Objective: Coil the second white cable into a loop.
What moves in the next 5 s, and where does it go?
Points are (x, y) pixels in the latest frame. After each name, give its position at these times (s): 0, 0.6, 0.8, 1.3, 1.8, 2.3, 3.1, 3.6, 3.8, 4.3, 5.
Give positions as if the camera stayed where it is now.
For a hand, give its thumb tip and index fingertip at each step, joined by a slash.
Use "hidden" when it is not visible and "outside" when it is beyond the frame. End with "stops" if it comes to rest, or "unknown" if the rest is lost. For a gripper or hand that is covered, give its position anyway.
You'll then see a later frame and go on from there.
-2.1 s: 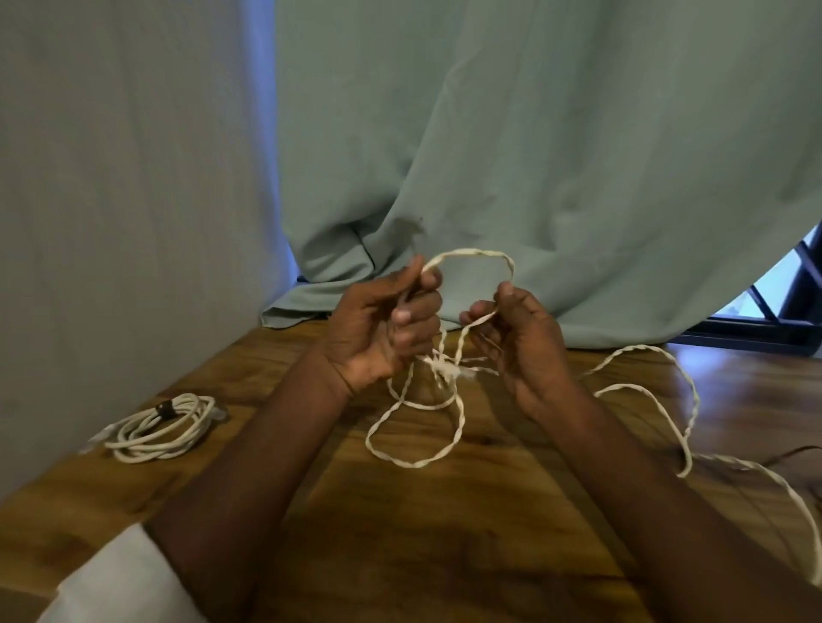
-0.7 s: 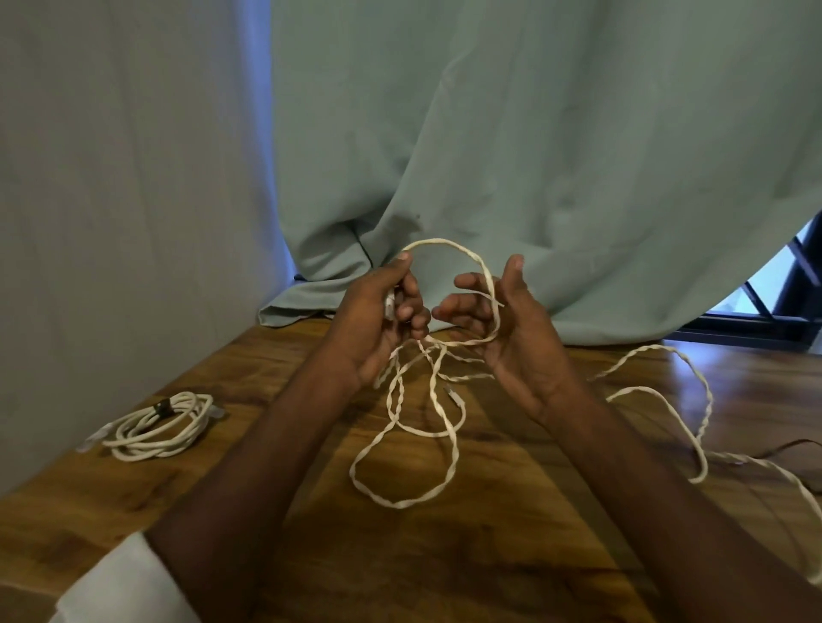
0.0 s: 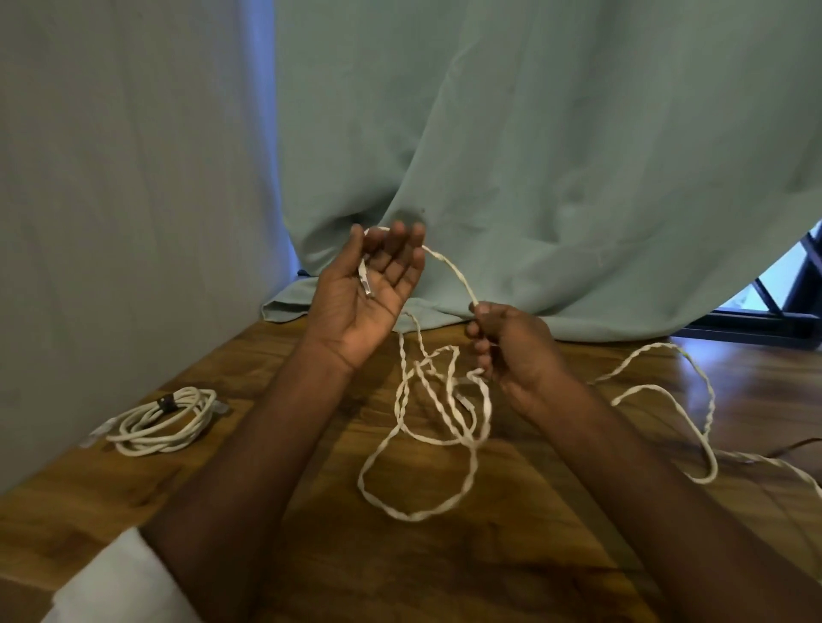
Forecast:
white twisted cable: (443, 267) (438, 323) (458, 294) (434, 312) (440, 320) (440, 296) (435, 349) (455, 310) (461, 297) (459, 313) (428, 310)
left hand: (373, 227)/(392, 235) (425, 293)/(436, 304) (423, 282)/(439, 332) (423, 270)/(429, 304) (438, 286)/(441, 322) (416, 267)/(420, 279) (432, 289)/(440, 310) (439, 284)/(452, 325) (431, 278)/(438, 310) (459, 309)/(450, 330) (420, 274)/(428, 294)
right hand: (471, 315)/(456, 314) (453, 338)/(436, 312) (519, 278)/(503, 265) (473, 301)/(457, 316) (459, 307)/(449, 333) (463, 328)/(457, 317) (427, 365)/(416, 352) (467, 303)/(475, 297) (505, 276)/(503, 279) (469, 297)/(465, 304) (454, 320)/(441, 301)

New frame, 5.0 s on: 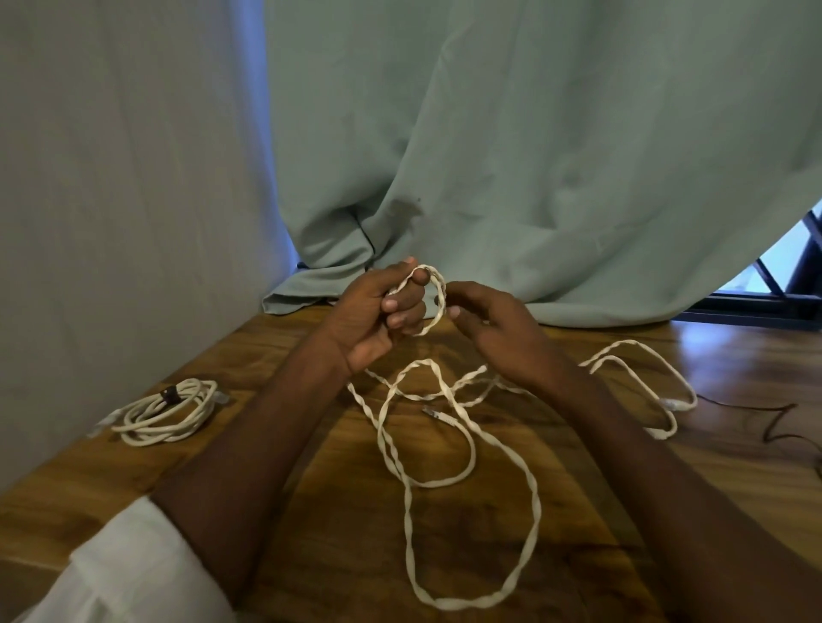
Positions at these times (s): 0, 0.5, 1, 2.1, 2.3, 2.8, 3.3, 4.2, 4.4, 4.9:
white twisted cable: (424, 298) (449, 319) (448, 317) (434, 319) (437, 327) (448, 301) (449, 293) (422, 268) (401, 259) (373, 268)
left hand: (416, 263)/(424, 282) (451, 302)/(460, 334) (444, 280)/(436, 309) (429, 280)/(428, 308) (446, 292)/(437, 333) (447, 268)/(443, 306) (442, 265)/(439, 299) (394, 235)/(394, 260) (370, 229)/(373, 251) (335, 235)/(366, 237)
right hand: (450, 308)/(437, 289) (468, 314)/(468, 333) (466, 304)/(464, 319) (448, 345)/(425, 318) (463, 343)/(445, 322) (477, 287)/(473, 285) (455, 296)/(446, 282) (486, 307)/(481, 271) (530, 292)/(526, 257) (451, 352)/(432, 328)

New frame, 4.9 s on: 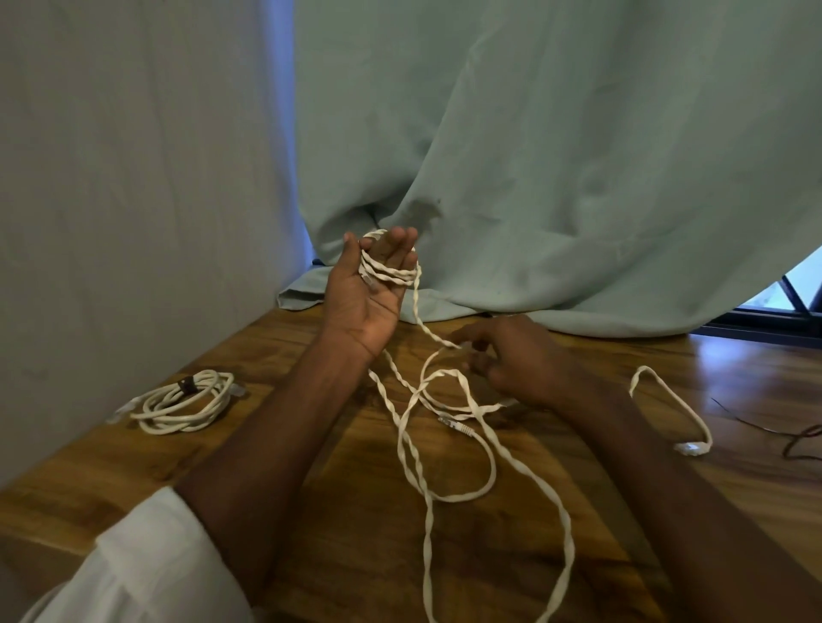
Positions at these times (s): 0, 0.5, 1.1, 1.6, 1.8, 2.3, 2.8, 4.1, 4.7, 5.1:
white twisted cable: (392, 267) (426, 286) (435, 282) (412, 272) (417, 272) (455, 296) (472, 310) (445, 318) (465, 311) (444, 288)
left hand: (356, 233)/(387, 236) (424, 250)/(430, 280) (438, 267)/(436, 300) (400, 254)/(404, 259) (400, 257)/(404, 262) (444, 275)/(451, 289) (489, 295)/(469, 336) (453, 287)/(447, 317) (459, 262)/(452, 303) (426, 245)/(434, 282)
right hand: (467, 355)/(448, 331) (464, 324)/(445, 331) (483, 263)/(486, 262) (512, 324)/(489, 302) (555, 330)/(521, 313) (472, 297)/(468, 307) (485, 310)/(475, 331) (458, 396)/(434, 366) (516, 292)/(504, 295) (474, 295)/(466, 316)

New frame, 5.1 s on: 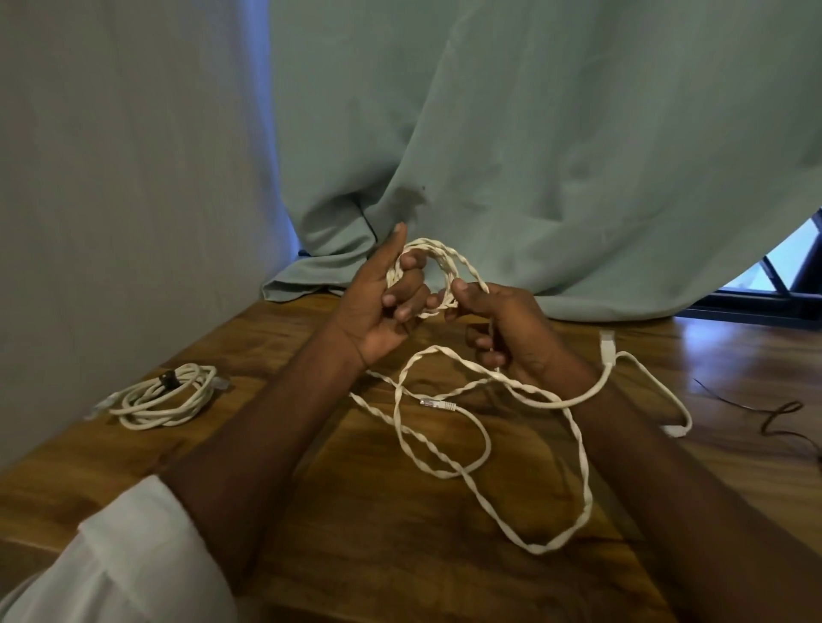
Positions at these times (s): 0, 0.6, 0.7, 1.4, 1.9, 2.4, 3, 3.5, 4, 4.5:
white twisted cable: (428, 275) (439, 293) (452, 304) (379, 278) (397, 275) (423, 293) (403, 284) (427, 296) (396, 291) (367, 280)
white twisted cable: (469, 424) (469, 424) (469, 424) (457, 377) (455, 366) (467, 377) (451, 349) (445, 363) (449, 360) (460, 364)
left hand: (409, 232)/(417, 268) (436, 250)/(432, 290) (453, 259)/(450, 302) (354, 249)/(367, 258) (397, 248)/(403, 278) (408, 267)/(425, 296) (383, 264)/(384, 296) (424, 266)/(428, 299) (373, 263)/(387, 278) (337, 252)/(355, 269)
right hand: (458, 281)/(451, 302) (479, 275)/(470, 278) (494, 271)/(483, 279) (447, 337)/(415, 309) (507, 333)/(477, 311) (463, 329)/(446, 301) (513, 267)/(500, 281) (465, 320)/(474, 313) (477, 299)/(483, 317) (505, 270)/(533, 323)

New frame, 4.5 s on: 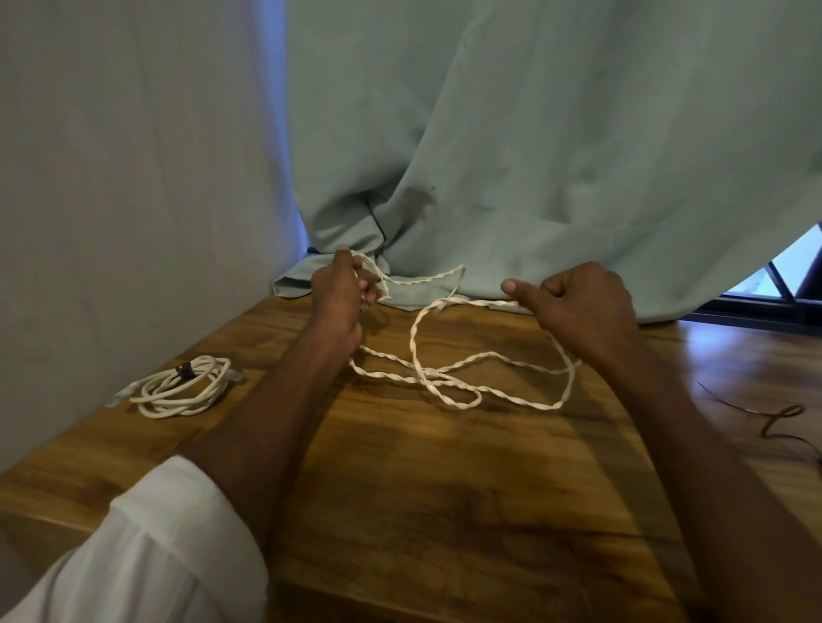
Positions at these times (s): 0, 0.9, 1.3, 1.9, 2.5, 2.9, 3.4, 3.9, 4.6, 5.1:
white twisted cable: (376, 277) (472, 275) (465, 274) (453, 284) (405, 236) (426, 274) (467, 302) (454, 282) (470, 295) (462, 295)
white twisted cable: (469, 360) (474, 418) stops
left hand: (347, 249)/(364, 267) (453, 244)/(486, 276) (465, 258)/(466, 286) (449, 234)/(439, 273) (375, 203)/(392, 217) (440, 242)/(441, 280) (466, 250)/(456, 298) (439, 251)/(451, 275) (467, 264)/(486, 286) (457, 262)/(478, 270)
right hand: (512, 270)/(539, 323) (480, 264)/(468, 288) (478, 279)/(469, 282) (483, 283)/(472, 285) (449, 322)/(451, 328) (436, 315)/(435, 307) (493, 257)/(474, 259) (479, 272)/(463, 243) (491, 268)/(477, 261) (488, 275)/(466, 258)

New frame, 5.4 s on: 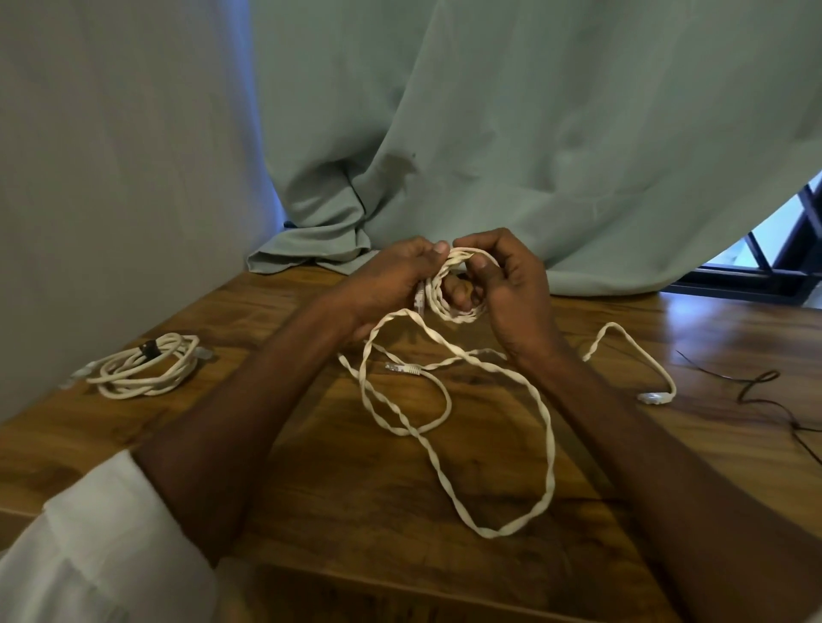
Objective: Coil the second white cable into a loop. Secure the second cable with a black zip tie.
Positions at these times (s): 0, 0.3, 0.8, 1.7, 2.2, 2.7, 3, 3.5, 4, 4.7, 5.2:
white twisted cable: (456, 284) (458, 273) (582, 247) (681, 326) (652, 303) (570, 153) (432, 215) (456, 245) (475, 254) (500, 261) (488, 265)
black zip tie: (754, 383) (754, 383) (754, 383) (754, 383) (782, 348) (648, 221) (483, 202) (460, 270) (474, 253) (496, 262) (462, 227)
left hand: (447, 248)/(455, 265) (465, 232)/(459, 234) (565, 199)/(554, 211) (678, 277)/(654, 285) (640, 261)/(625, 266) (527, 104)/(510, 119) (420, 180)/(407, 187) (453, 212)/(441, 216) (466, 227)/(457, 228) (498, 228)/(484, 244) (477, 234)/(479, 250)
right hand: (479, 259)/(461, 250) (479, 240)/(469, 232) (672, 192)/(636, 213) (814, 319)/(810, 358) (752, 336)/(775, 351) (655, 215)/(642, 231) (498, 224)/(491, 227) (459, 279)/(460, 279) (466, 265)/(474, 271) (491, 265)/(499, 265) (478, 271)/(487, 274)

